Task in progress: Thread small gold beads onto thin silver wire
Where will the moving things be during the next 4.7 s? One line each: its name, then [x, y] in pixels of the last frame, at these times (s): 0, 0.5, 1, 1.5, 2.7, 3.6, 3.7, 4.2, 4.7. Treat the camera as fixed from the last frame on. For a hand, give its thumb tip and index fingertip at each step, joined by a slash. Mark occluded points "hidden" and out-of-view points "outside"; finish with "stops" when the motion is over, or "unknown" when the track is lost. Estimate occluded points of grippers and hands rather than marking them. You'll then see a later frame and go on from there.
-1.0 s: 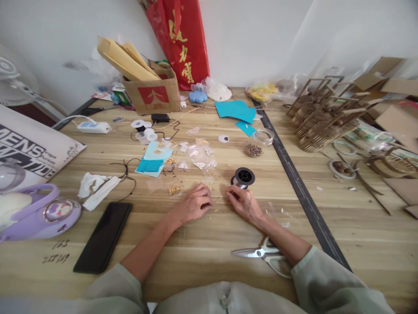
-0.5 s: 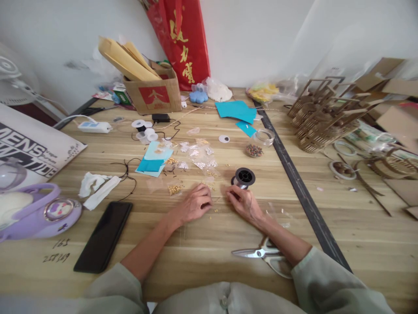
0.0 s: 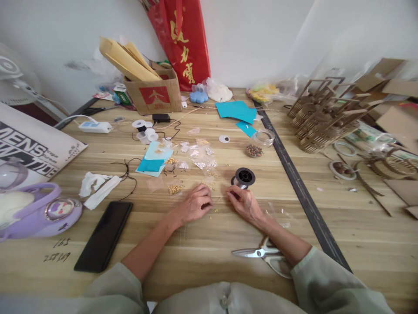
small gold bead: hidden hidden hidden hidden [205, 199] [200, 186] [204, 187] [223, 187] [224, 189]
left hand: [215, 206]/[213, 208] [214, 207]/[213, 208] [204, 194]/[205, 196] [198, 195]/[197, 197] [207, 201]/[205, 204] [202, 186]/[200, 188] [205, 188]/[202, 189] [223, 193]/[224, 189] [226, 193]/[229, 188]

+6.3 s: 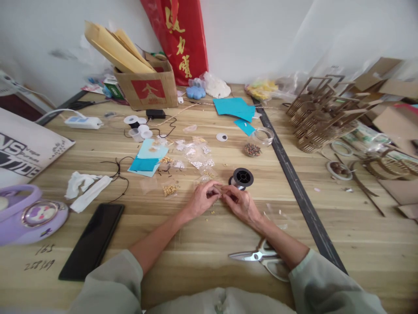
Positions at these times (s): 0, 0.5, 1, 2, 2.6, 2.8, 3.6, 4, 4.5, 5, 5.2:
left hand: [222, 196]/[225, 187] [222, 196]/[224, 188] [220, 195]/[221, 196] [213, 205]/[214, 210] [206, 202]/[212, 205] [215, 210]/[211, 211] [211, 205]/[211, 210] [215, 212]/[212, 213] [218, 215]/[212, 215] [214, 209]/[213, 213] [211, 206]/[212, 212]

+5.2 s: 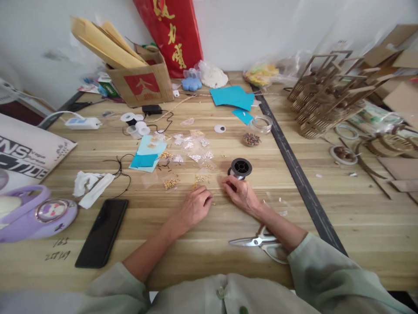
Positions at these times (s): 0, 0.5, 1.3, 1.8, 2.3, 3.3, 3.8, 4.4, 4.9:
thin silver wire: [221, 181] [229, 189] [233, 207] [215, 197] [217, 191] [217, 189] [215, 192] stops
small gold bead: [212, 199] [215, 198] [216, 201] [214, 197] [212, 190] [209, 190] hidden hidden hidden
left hand: [211, 197]/[212, 203] [213, 199]/[213, 204] [215, 200]/[215, 207] [214, 197]/[215, 201] [210, 192]/[216, 192] [207, 193]/[210, 192] [211, 197]/[214, 199] [211, 197]/[209, 202] [210, 196]/[207, 200]
right hand: [226, 186]/[222, 186] [234, 194]/[232, 191] [243, 216]/[238, 214] [217, 200]/[216, 200] [223, 192]/[222, 195] [223, 190]/[223, 193] [219, 194]/[216, 194] [218, 193]/[219, 195] [218, 193]/[219, 195]

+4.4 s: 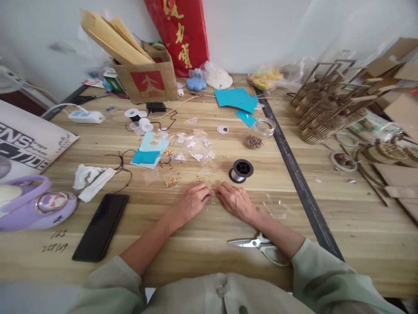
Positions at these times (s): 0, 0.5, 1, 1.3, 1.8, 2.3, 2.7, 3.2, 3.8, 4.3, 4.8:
left hand: [211, 196]/[209, 201] [210, 195]/[207, 199] [210, 192]/[210, 196] [211, 193]/[211, 194] [211, 191]/[213, 190] [215, 194]/[213, 189] [213, 190]/[214, 188] [216, 193]/[218, 193] [209, 194]/[211, 195] stops

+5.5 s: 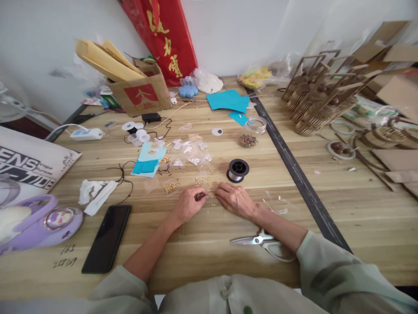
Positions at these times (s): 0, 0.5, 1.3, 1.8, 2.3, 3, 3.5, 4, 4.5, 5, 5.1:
small gold bead: hidden hidden hidden [212, 203] [215, 197] [214, 193] [215, 192] hidden hidden hidden hidden
left hand: [206, 196]/[208, 199] [206, 196]/[207, 198] [206, 196]/[207, 199] [209, 198]/[210, 200] [212, 198]/[214, 200] [212, 194]/[214, 190] [209, 192]/[211, 186] [204, 190]/[208, 185] [201, 190]/[207, 178] [207, 186]/[207, 177] [208, 187]/[207, 179]
right hand: [217, 195]/[217, 197] [216, 198]/[206, 192] [219, 194]/[222, 199] [214, 203]/[214, 194] [216, 198]/[215, 198] [216, 195]/[216, 197] stops

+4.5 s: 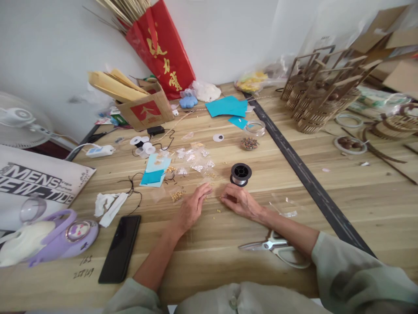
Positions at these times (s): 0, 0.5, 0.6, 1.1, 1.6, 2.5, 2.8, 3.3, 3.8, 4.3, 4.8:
left hand: [206, 197]/[211, 184] [210, 192]/[210, 183] [211, 193]/[210, 185] [212, 198]/[210, 190] [212, 198]/[212, 192] [211, 196]/[208, 197] [212, 198]/[210, 200] [216, 199]/[214, 201] [220, 197]/[219, 202] stops

